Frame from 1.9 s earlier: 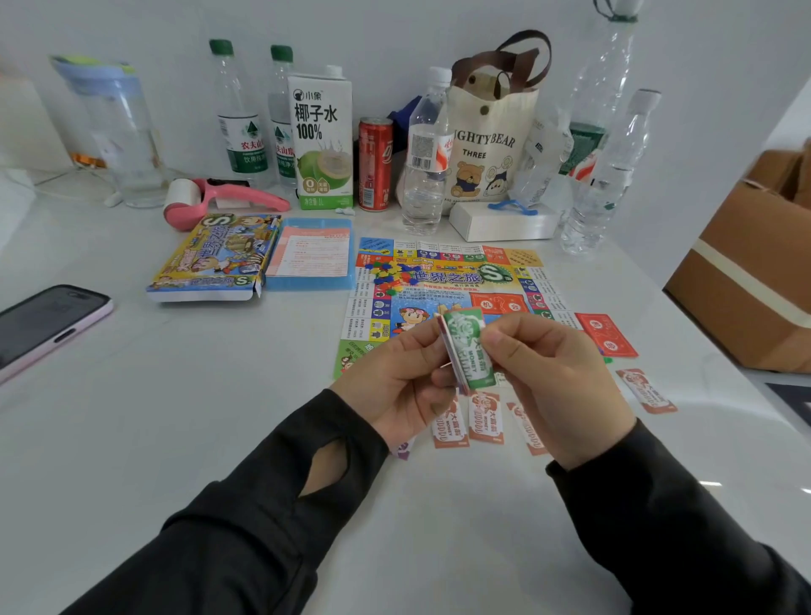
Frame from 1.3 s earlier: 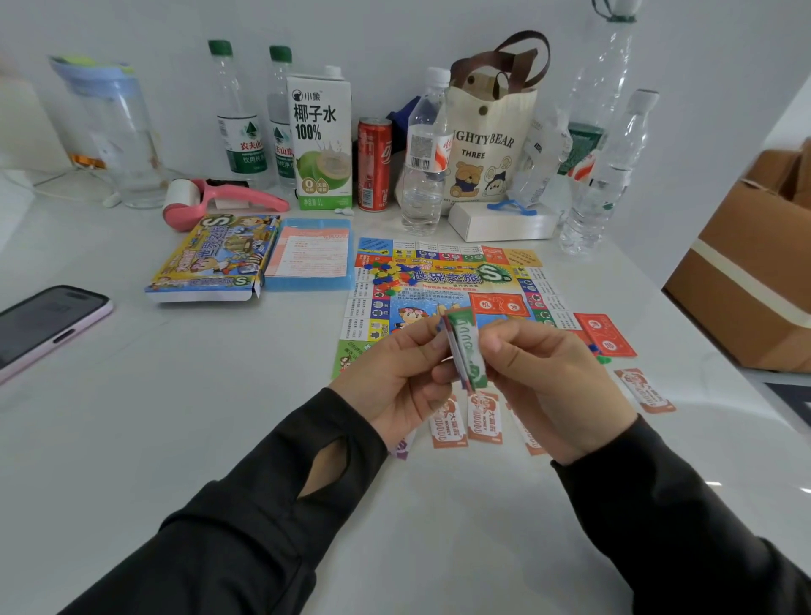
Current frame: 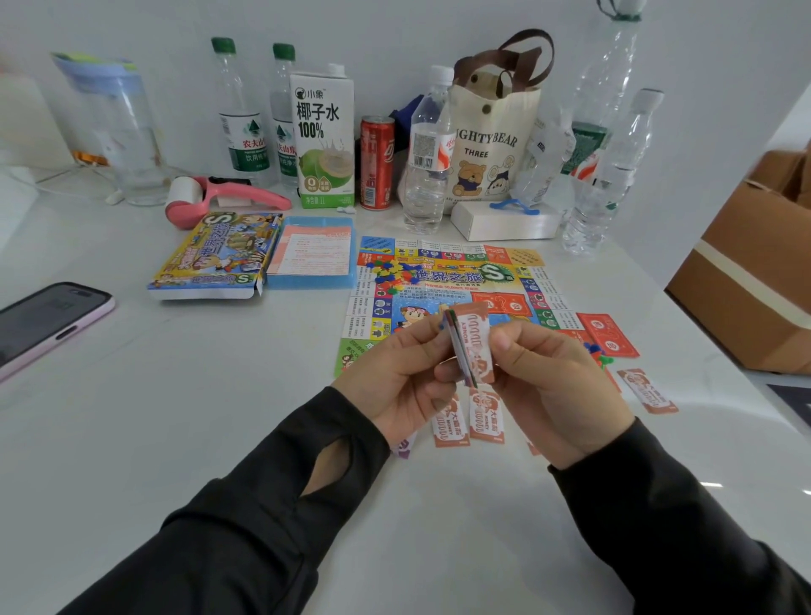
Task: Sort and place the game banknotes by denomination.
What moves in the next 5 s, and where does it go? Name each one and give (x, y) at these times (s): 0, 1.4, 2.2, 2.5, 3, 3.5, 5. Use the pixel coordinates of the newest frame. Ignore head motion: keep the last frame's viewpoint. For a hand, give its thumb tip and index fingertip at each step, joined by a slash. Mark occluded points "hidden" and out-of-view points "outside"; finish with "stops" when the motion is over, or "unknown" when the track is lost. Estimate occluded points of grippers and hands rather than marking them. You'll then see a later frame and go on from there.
stack of game banknotes: (469, 346) (489, 351) (490, 332) (484, 335) (468, 348) (452, 360) (452, 360)
blue game banknote: hidden (484, 345) (491, 324) (489, 318) (476, 343) (513, 314) (472, 344)
left hand: (457, 336)/(487, 325) (477, 343)/(479, 353) (488, 326)/(460, 325) (462, 325)/(455, 321) (476, 328)/(474, 337) (401, 311)/(404, 295) (465, 342)/(468, 359)
right hand: (494, 341)/(471, 356) (496, 331)/(501, 331) (514, 327)/(498, 324) (509, 332)/(496, 341) (489, 335)/(494, 346) (519, 323)/(530, 330) (488, 327)/(485, 336)

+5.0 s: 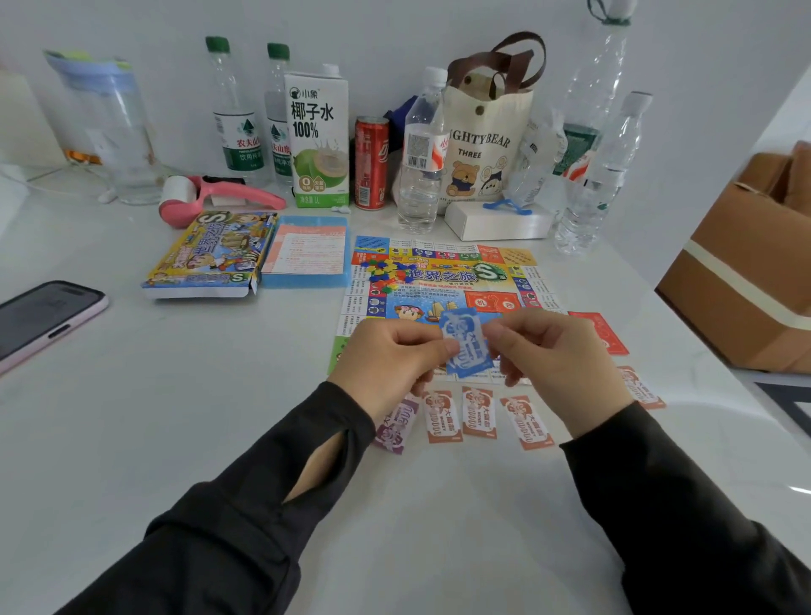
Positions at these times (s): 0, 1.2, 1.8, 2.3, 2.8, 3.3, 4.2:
blue game banknote: (465, 341) (472, 348) (458, 361) (464, 341) (439, 350) stops
pink game banknote: hidden hidden (465, 351) (423, 349) (384, 348) stops
left hand: (458, 339)/(461, 356) (466, 337)/(468, 328) (446, 352)/(451, 346) (436, 333)/(436, 324) (397, 349)/(386, 320) (391, 349)/(382, 320) (391, 348)/(382, 325)
right hand: (480, 325)/(478, 333) (478, 345)/(476, 359) (470, 344)/(458, 333) (489, 328)/(477, 332) (455, 333)/(448, 337) stops

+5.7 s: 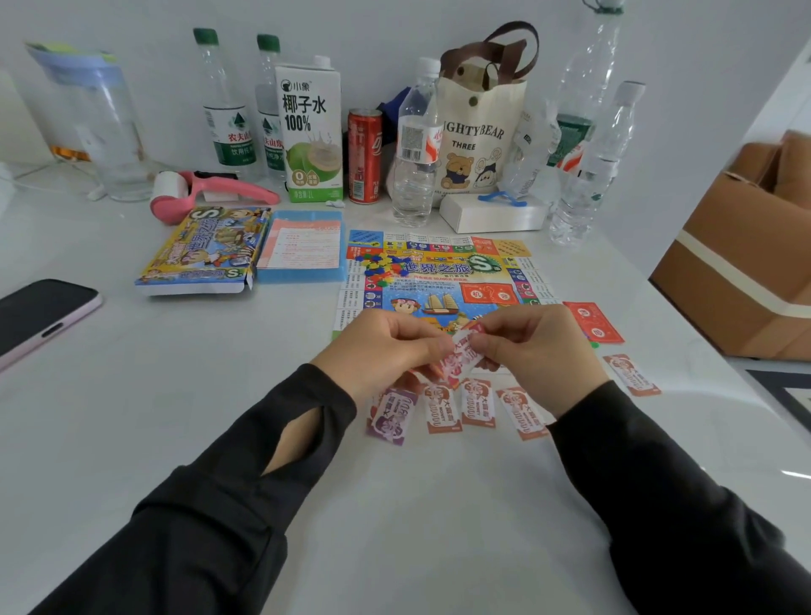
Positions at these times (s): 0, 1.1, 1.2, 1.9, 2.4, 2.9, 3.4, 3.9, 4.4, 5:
stack of game banknotes: (459, 356) (455, 322) (454, 325) (449, 322) (431, 317) (425, 313) (417, 314) (421, 316) (438, 321) (458, 324)
pink game banknote: (460, 354) (457, 321) (455, 324) (452, 328) (441, 329) (473, 321) (442, 396) (440, 403) stops
orange game banknote: hidden hidden hidden hidden hidden (425, 313) (417, 313) (421, 314) (439, 321) (461, 324)
left hand: (454, 345)/(459, 347) (443, 316)/(446, 314) (440, 319)/(443, 315) (440, 321)/(437, 316) (424, 304)/(421, 302) (414, 307)/(410, 305) (406, 308)/(404, 305) (408, 307)/(406, 306) (429, 312)/(424, 312) (446, 315)/(450, 307)
right hand: (462, 334)/(464, 337) (467, 323)/(474, 318) (466, 325)/(472, 319) (471, 311)/(480, 320) (464, 335)/(465, 346) (480, 325)/(480, 338) (457, 380)/(467, 397) (448, 359)/(468, 373) (459, 319)/(458, 291) (474, 320)/(479, 331)

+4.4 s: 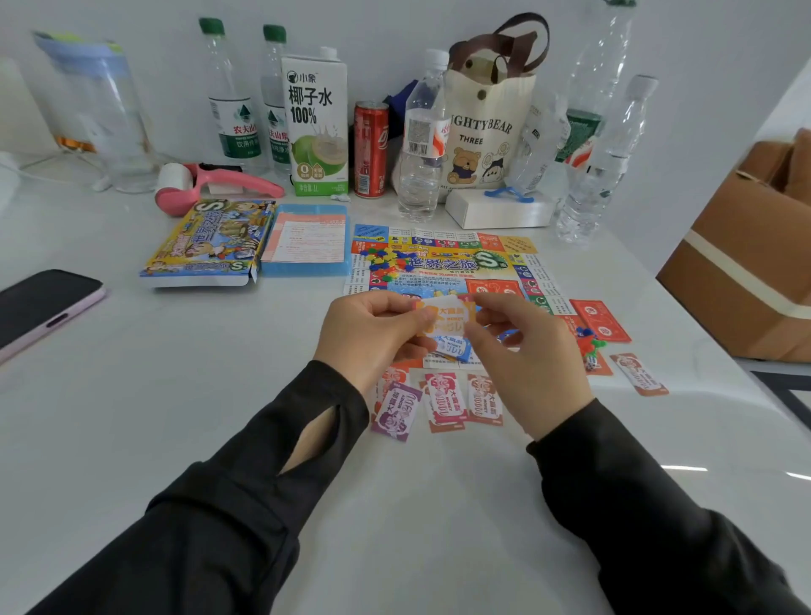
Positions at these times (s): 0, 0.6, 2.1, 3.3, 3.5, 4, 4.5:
stack of game banknotes: (444, 317) (465, 320) (461, 314) (456, 324) (450, 323) (456, 356) (447, 339)
orange game banknote: (445, 317) (468, 320) (477, 313) (462, 329) (458, 327) (467, 357) (460, 345)
left hand: (435, 308)/(429, 307) (452, 310)/(457, 302) (452, 311)/(462, 311) (449, 322)/(449, 309) (445, 321)/(439, 306) (466, 353)/(473, 363) (462, 335)/(470, 339)
right hand: (466, 315)/(464, 287) (480, 316)/(486, 327) (486, 317)/(486, 326) (483, 320)/(472, 311) (482, 312)/(478, 294) (473, 330)/(472, 330) (474, 314)/(481, 333)

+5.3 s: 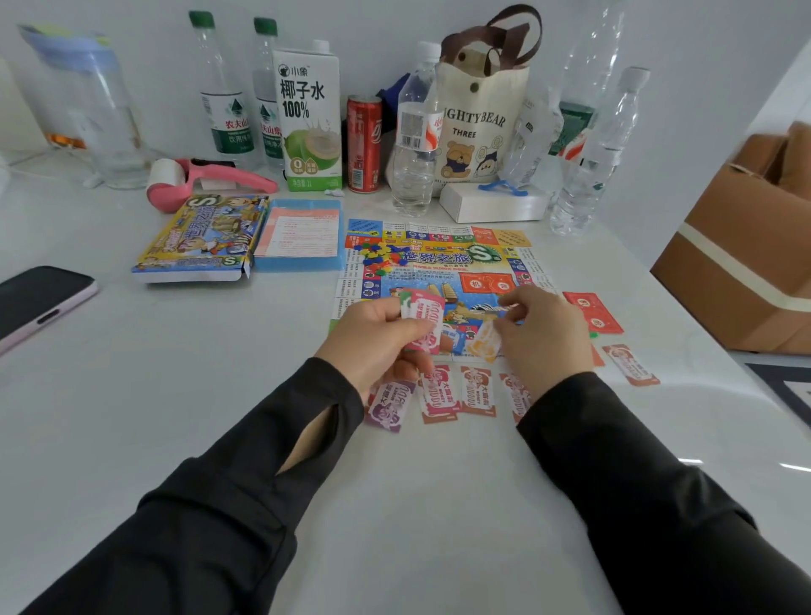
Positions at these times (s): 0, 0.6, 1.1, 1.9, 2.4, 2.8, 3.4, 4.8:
stack of game banknotes: (422, 321) (439, 326) (453, 323) (447, 322) (442, 321) (442, 324) (424, 322) (445, 322)
pink game banknote: (424, 321) (443, 322) (463, 325) (455, 326) (461, 332) (460, 333) (487, 375) (482, 395)
pink game banknote: hidden hidden hidden hidden hidden hidden (427, 322) (453, 323)
left hand: (430, 323)/(439, 323) (456, 334)/(455, 327) (455, 316)/(468, 329) (453, 313)/(461, 321) (455, 319)/(464, 328) (449, 326)/(458, 336) (422, 320)/(429, 326) (450, 318)/(460, 323)
right hand: (505, 305)/(499, 289) (458, 311)/(469, 326) (473, 309)/(475, 321) (475, 302)/(472, 293) (479, 310)/(474, 312) (481, 305)/(474, 313) (483, 343)/(481, 349) (469, 313)/(472, 292)

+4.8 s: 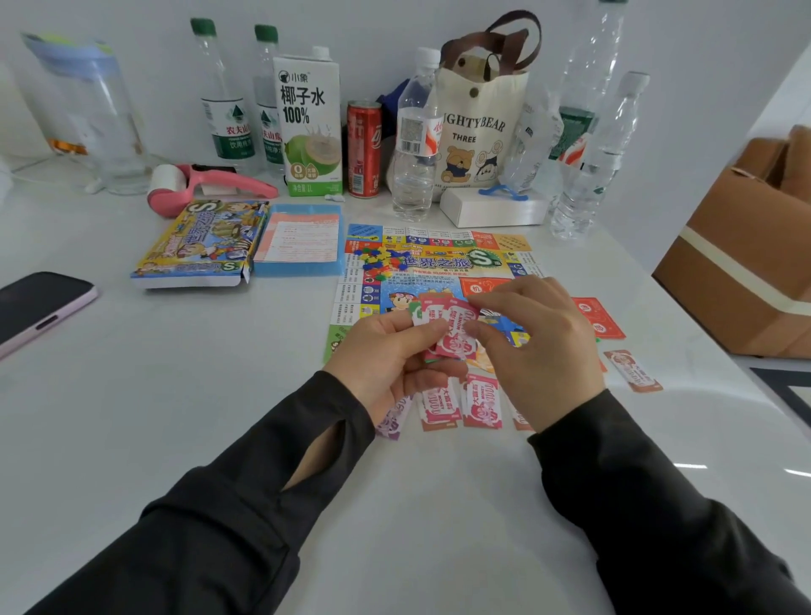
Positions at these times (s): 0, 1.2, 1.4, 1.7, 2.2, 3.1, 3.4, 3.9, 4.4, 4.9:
stack of game banknotes: (445, 327) (444, 329) (443, 325) (435, 329) (442, 328) (446, 334) (445, 340) (491, 331) (583, 338) (604, 338)
pink game banknote: (452, 328) (465, 340) (465, 333) (517, 291) (477, 334) (474, 346) (471, 356) (521, 346) (612, 346) (626, 347)
brown game banknote: hidden hidden hidden (444, 329) (452, 328) (451, 314) (453, 316) (503, 311) (622, 290) (622, 368)
left hand: (450, 324)/(460, 329) (455, 329)/(465, 338) (451, 326)/(460, 337) (441, 323)/(446, 333) (449, 320)/(455, 329) (466, 339)/(466, 327) (469, 350)/(470, 340) (511, 340)/(516, 329) (597, 349)/(606, 342) (609, 346)/(626, 339)
right hand: (469, 318)/(472, 297) (493, 321)/(489, 326) (493, 316)/(488, 320) (532, 292)/(529, 296) (490, 310)/(485, 304) (472, 320)/(481, 324) (464, 316)/(472, 322) (516, 294)/(516, 305) (640, 271)/(630, 277) (620, 334)/(617, 342)

